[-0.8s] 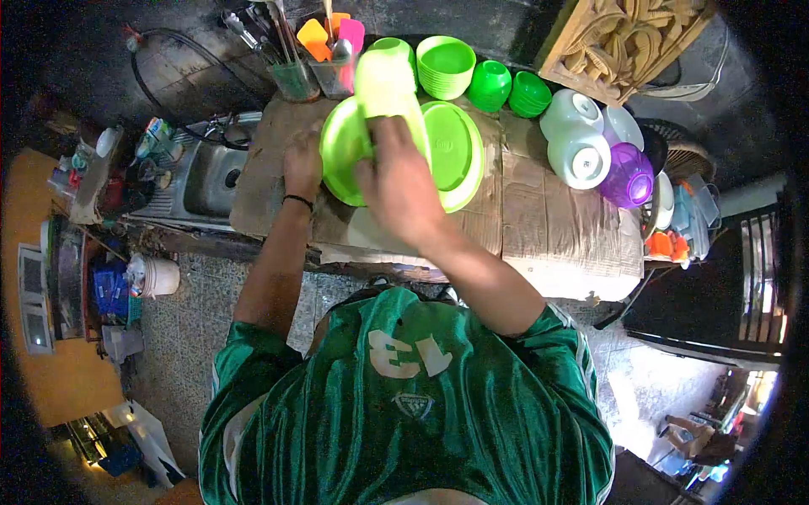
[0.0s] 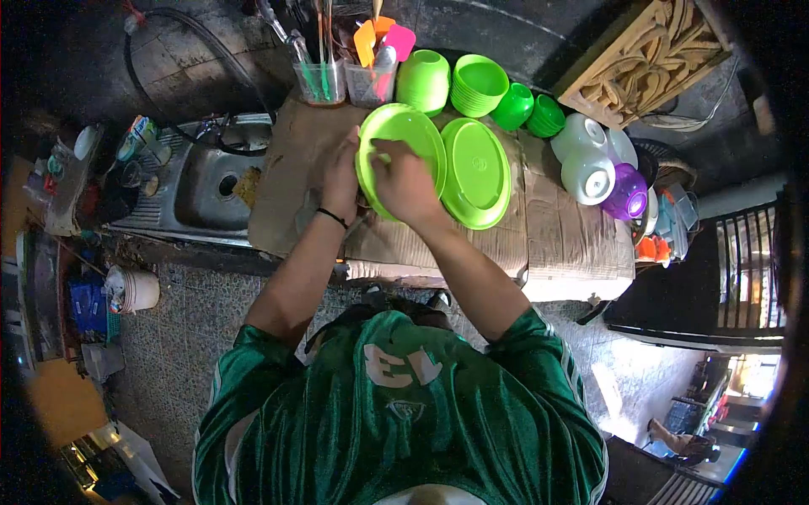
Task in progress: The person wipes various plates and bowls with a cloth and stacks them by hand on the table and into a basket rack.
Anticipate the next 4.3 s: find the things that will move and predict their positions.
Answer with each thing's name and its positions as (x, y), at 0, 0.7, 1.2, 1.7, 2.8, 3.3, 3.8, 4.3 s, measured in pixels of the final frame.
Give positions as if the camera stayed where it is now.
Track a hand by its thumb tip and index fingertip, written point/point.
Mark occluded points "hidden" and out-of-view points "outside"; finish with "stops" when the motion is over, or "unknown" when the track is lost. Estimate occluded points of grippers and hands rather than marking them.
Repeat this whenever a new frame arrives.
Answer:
grey-green wiping cloth: (316, 218) (316, 218) (316, 218) (316, 218) (339, 216) (382, 285) (380, 343) (310, 504)
left hand: (360, 137)/(362, 129) (362, 150)/(369, 123) (362, 150)/(368, 123) (377, 151)/(385, 124) (347, 225)/(342, 191) (329, 264)/(354, 244) (372, 370)/(355, 336) outside
right hand: (367, 164)/(374, 147) (481, 162)/(497, 149) (494, 161)/(504, 150) (500, 161)/(508, 152) (526, 179)/(532, 165) (449, 295)/(442, 262) (379, 368)/(354, 340) (302, 504)/(305, 493)

